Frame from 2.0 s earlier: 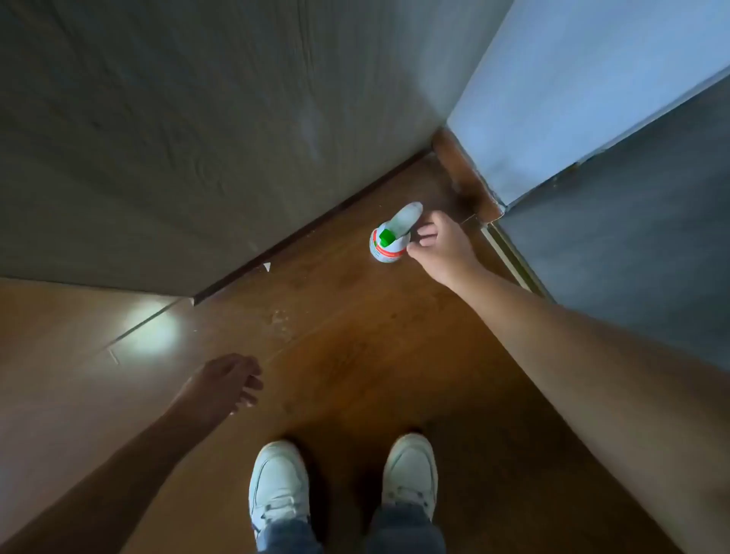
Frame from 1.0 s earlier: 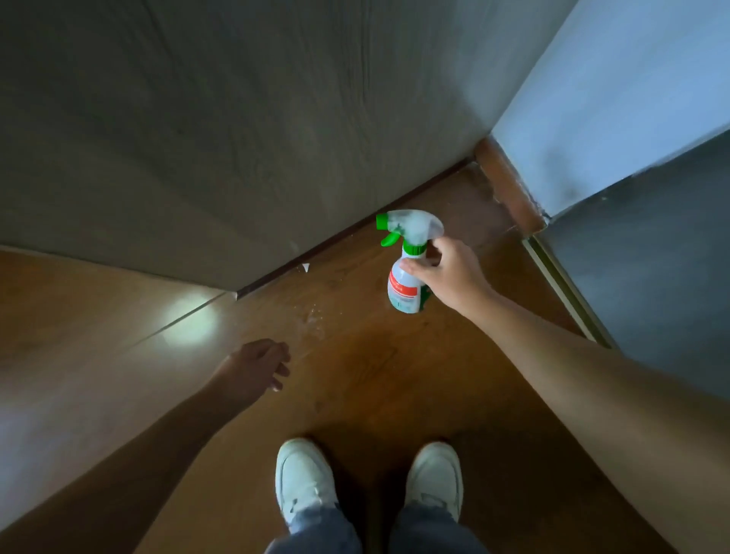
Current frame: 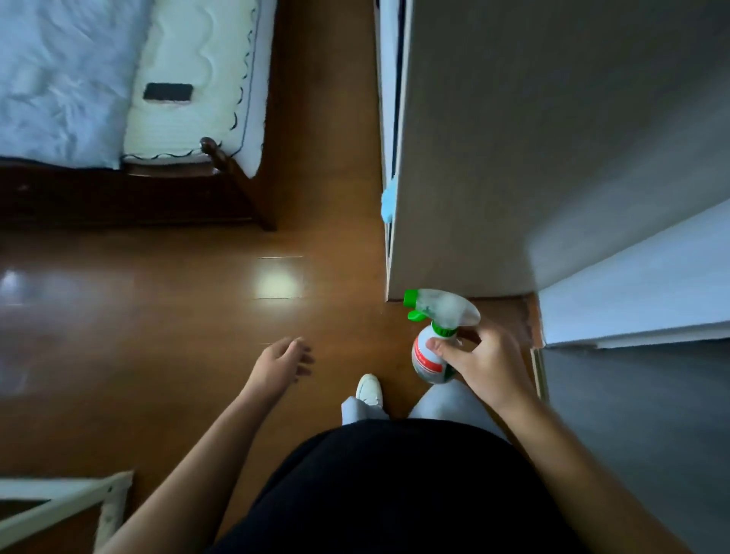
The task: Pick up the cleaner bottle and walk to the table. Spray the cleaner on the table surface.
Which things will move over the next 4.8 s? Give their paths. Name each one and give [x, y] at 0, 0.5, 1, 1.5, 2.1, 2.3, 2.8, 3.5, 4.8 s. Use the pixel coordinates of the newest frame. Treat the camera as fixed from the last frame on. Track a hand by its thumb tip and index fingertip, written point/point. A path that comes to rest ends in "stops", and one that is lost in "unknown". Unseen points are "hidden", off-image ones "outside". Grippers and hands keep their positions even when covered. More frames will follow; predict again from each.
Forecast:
white spray bottle with green nozzle: [437, 343] [339, 342] [180, 451] [32, 392] outside outside outside outside outside
left hand: [300, 344]/[312, 354] [244, 493]/[266, 488] outside outside/[74, 547] [11, 544]/[35, 529] outside outside outside outside
right hand: [430, 345]/[441, 325] [328, 350]/[326, 328] [142, 473]/[156, 448] [7, 403]/[9, 390] outside outside outside outside outside

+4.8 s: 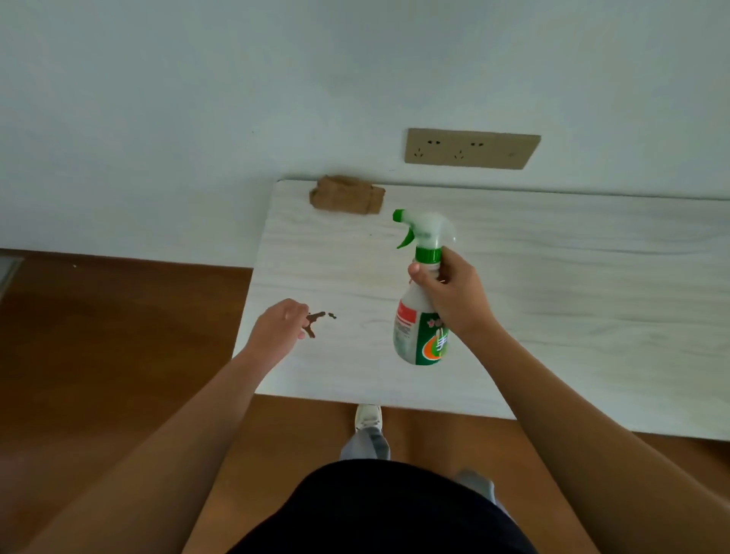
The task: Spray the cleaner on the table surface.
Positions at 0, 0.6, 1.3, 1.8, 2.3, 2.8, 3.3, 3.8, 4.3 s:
white spray bottle with green nozzle: [422, 299] [402, 266] [375, 232] [371, 232] [371, 227] [372, 218] [406, 230] [383, 221] [400, 226]
left hand: [304, 307]/[309, 316] [291, 275]/[282, 265] [297, 278]/[289, 268] [297, 285]/[289, 274] [296, 289]/[289, 273] [297, 290]/[289, 274] [298, 281]/[291, 275] [297, 289]/[289, 275] [298, 289]/[290, 275]
right hand: [411, 264]/[417, 271] [376, 239]/[378, 237] [360, 201]/[361, 203] [353, 200]/[356, 201] [350, 196]/[354, 199] [352, 186]/[355, 189] [388, 199]/[390, 201] [360, 188]/[363, 192] [378, 194]/[381, 196]

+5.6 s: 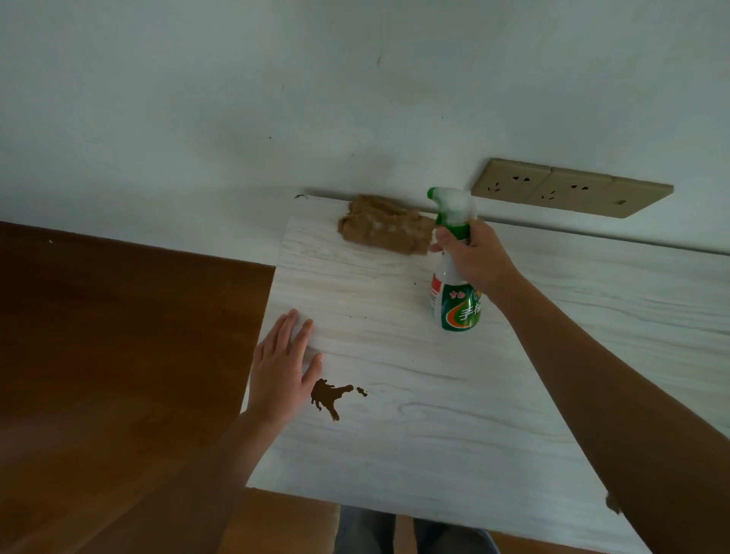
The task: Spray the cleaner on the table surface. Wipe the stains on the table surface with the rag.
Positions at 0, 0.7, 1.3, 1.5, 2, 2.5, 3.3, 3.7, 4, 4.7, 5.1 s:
white spray bottle with green nozzle: [456, 272] [494, 222] stops
brown rag: [386, 226] [386, 226] [386, 226] [386, 226] [386, 226] [386, 226] [381, 226] [380, 232] [379, 245] [374, 330] [384, 312]
left hand: [322, 355]/[309, 328] [331, 346]/[312, 329] [324, 355]/[310, 324] [320, 355]/[309, 324] [320, 349]/[308, 322] [293, 342]/[285, 316] [313, 320]/[309, 289] [313, 320]/[308, 290] [313, 320]/[309, 287] [297, 355]/[290, 321] [296, 356]/[289, 322]
right hand: [435, 231]/[436, 234] [482, 211]/[501, 195] [481, 243]/[507, 229] [482, 246]/[509, 233] [474, 323]/[485, 304] [418, 299]/[426, 279] [395, 241]/[411, 230] [391, 233]/[399, 236] [387, 247]/[391, 242] [400, 331]/[385, 311] [396, 329]/[390, 295]

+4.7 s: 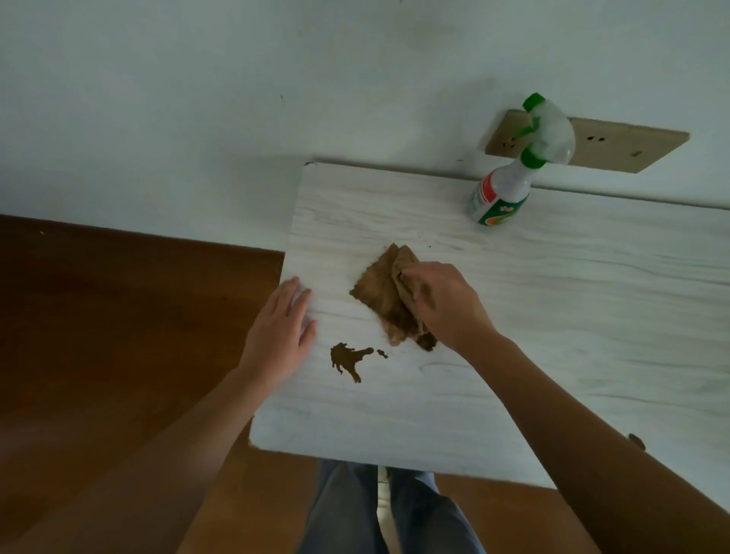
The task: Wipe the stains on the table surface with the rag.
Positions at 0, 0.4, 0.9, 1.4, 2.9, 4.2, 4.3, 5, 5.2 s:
brown rag: [391, 294] [398, 278] [375, 298] [398, 256] [411, 235] [305, 226] [295, 267] [369, 276] [378, 215]
left hand: [316, 319]/[306, 288] [315, 321]/[305, 289] [314, 321]/[305, 290] [315, 320]/[305, 289] [315, 320]/[305, 290] [300, 361]/[290, 331] [302, 379]/[291, 348] stops
right hand: [420, 290]/[404, 271] [414, 291]/[406, 258] [389, 311]/[376, 284] [414, 259]/[418, 227] [419, 262]/[411, 232] [323, 250]/[307, 230] [316, 294]/[294, 272] [388, 292]/[370, 270] [389, 232]/[377, 208]

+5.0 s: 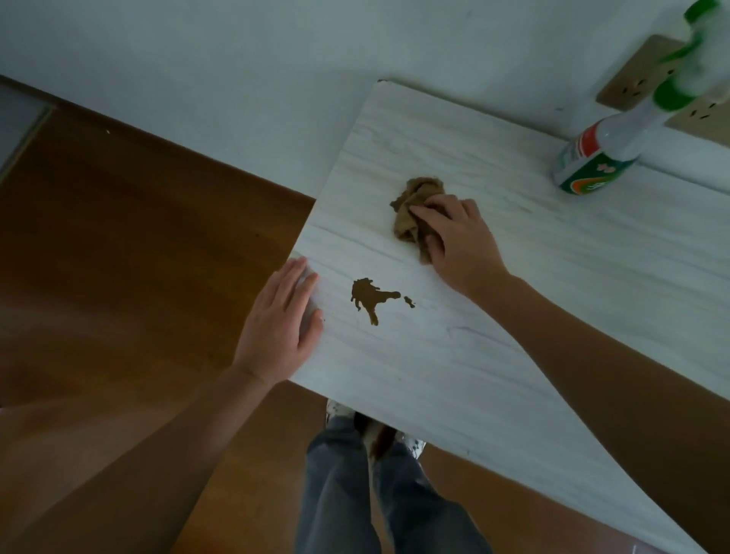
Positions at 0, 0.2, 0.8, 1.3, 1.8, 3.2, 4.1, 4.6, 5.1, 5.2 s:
brown rag: [417, 212] [445, 150] [375, 110] [486, 129] [418, 215] [431, 248] [391, 210] [401, 210] [373, 283] [389, 244]
right hand: [434, 237]/[420, 207] [452, 174]/[446, 144] [384, 134]/[377, 105] [490, 148]/[492, 120] [443, 236]/[420, 213] [452, 279]/[434, 247] [412, 232]/[394, 204] [417, 230]/[403, 201] [401, 301]/[375, 281] [414, 261]/[390, 243]

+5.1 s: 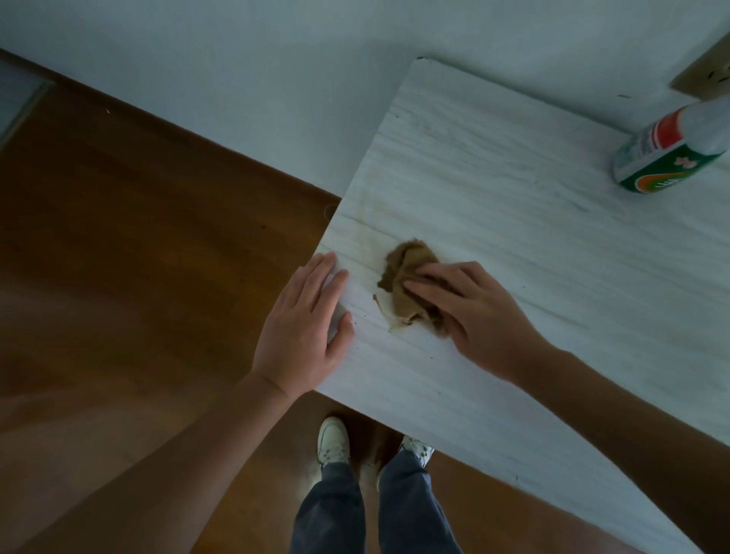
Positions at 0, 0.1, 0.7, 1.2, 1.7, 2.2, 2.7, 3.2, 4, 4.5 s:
brown rag: [411, 283] [430, 241] [387, 228] [355, 161] [436, 99] [420, 210] [350, 191] [360, 183] [283, 327] [406, 385]
left hand: [345, 310]/[338, 271] [345, 309]/[337, 271] [346, 310]/[338, 271] [346, 309]/[338, 271] [347, 310]/[338, 272] [347, 310]/[338, 272] [333, 358]/[324, 321] [325, 380]/[318, 340] [258, 386]/[259, 358] [323, 353]/[321, 320]
right hand: [443, 305]/[413, 281] [460, 260]/[430, 239] [417, 252]/[391, 231] [374, 181]/[350, 159] [456, 122]/[439, 97] [450, 231]/[424, 209] [374, 218]/[349, 192] [387, 204]/[361, 179] [294, 364]/[280, 331] [438, 420]/[413, 391]

